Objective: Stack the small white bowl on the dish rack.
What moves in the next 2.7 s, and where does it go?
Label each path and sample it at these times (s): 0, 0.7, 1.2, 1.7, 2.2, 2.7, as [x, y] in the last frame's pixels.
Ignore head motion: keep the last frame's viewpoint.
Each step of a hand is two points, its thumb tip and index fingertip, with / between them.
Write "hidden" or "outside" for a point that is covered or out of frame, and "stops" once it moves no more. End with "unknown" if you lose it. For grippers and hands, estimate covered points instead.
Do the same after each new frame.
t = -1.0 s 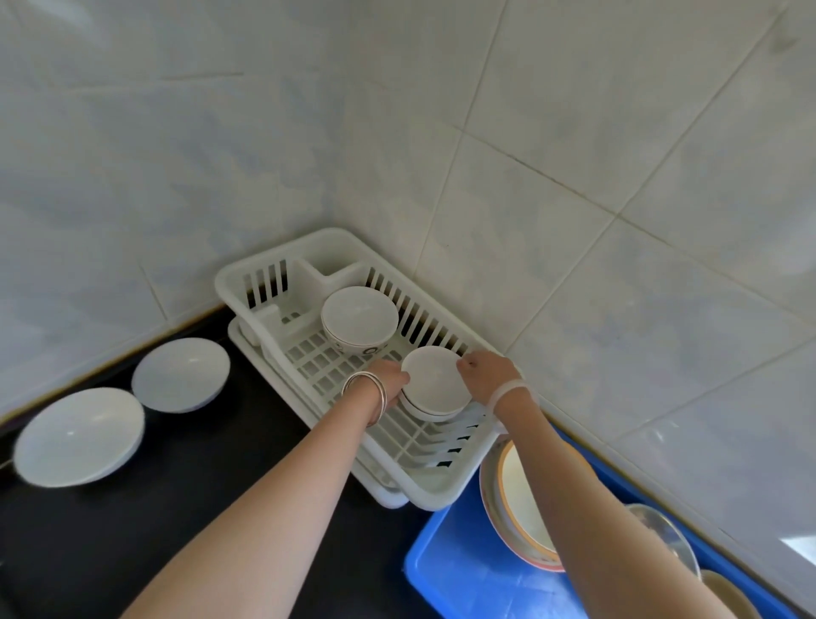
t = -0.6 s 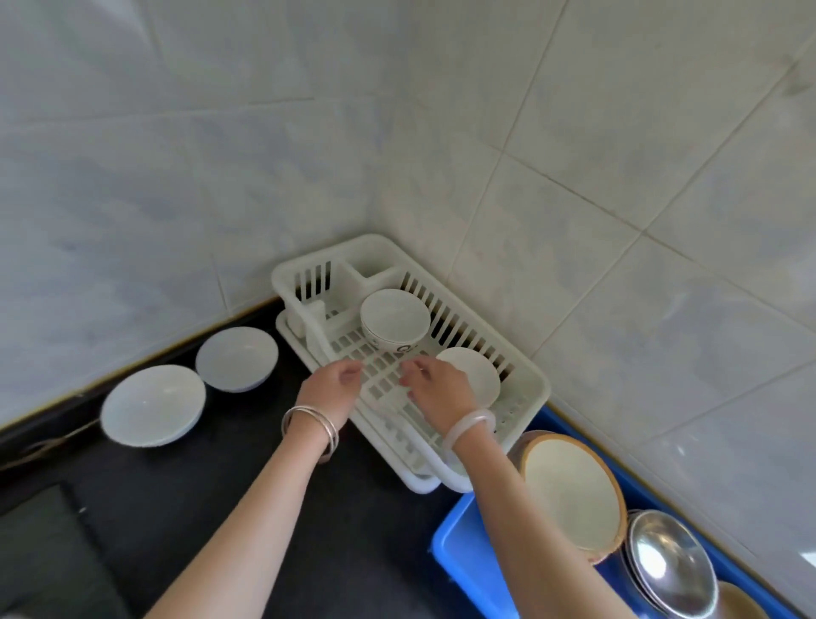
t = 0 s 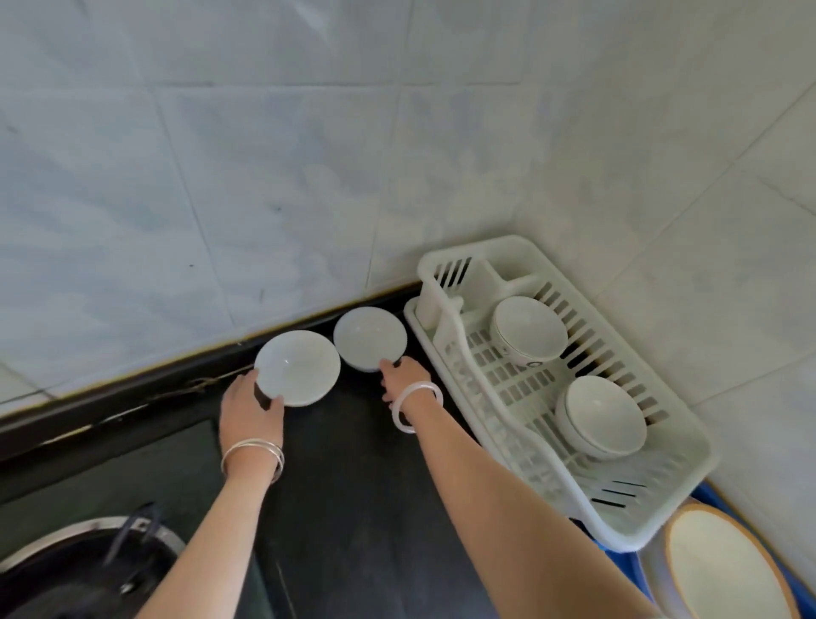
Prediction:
small white bowl: [370, 338] [329, 333] [298, 360] [307, 363] [478, 313] [541, 371]
wider white bowl: [297, 368] [294, 373] [301, 371] [308, 369] [475, 320] [535, 379]
left hand: [278, 397]/[258, 371] [275, 393]/[260, 371] [265, 377]/[259, 361] [273, 376]/[265, 353] [441, 324]/[439, 294] [508, 357]/[512, 354]
right hand: [378, 359]/[386, 370] [367, 343]/[357, 345] [340, 361]/[338, 369] [341, 369]/[334, 359] [511, 331]/[506, 323] [555, 401]/[557, 402]

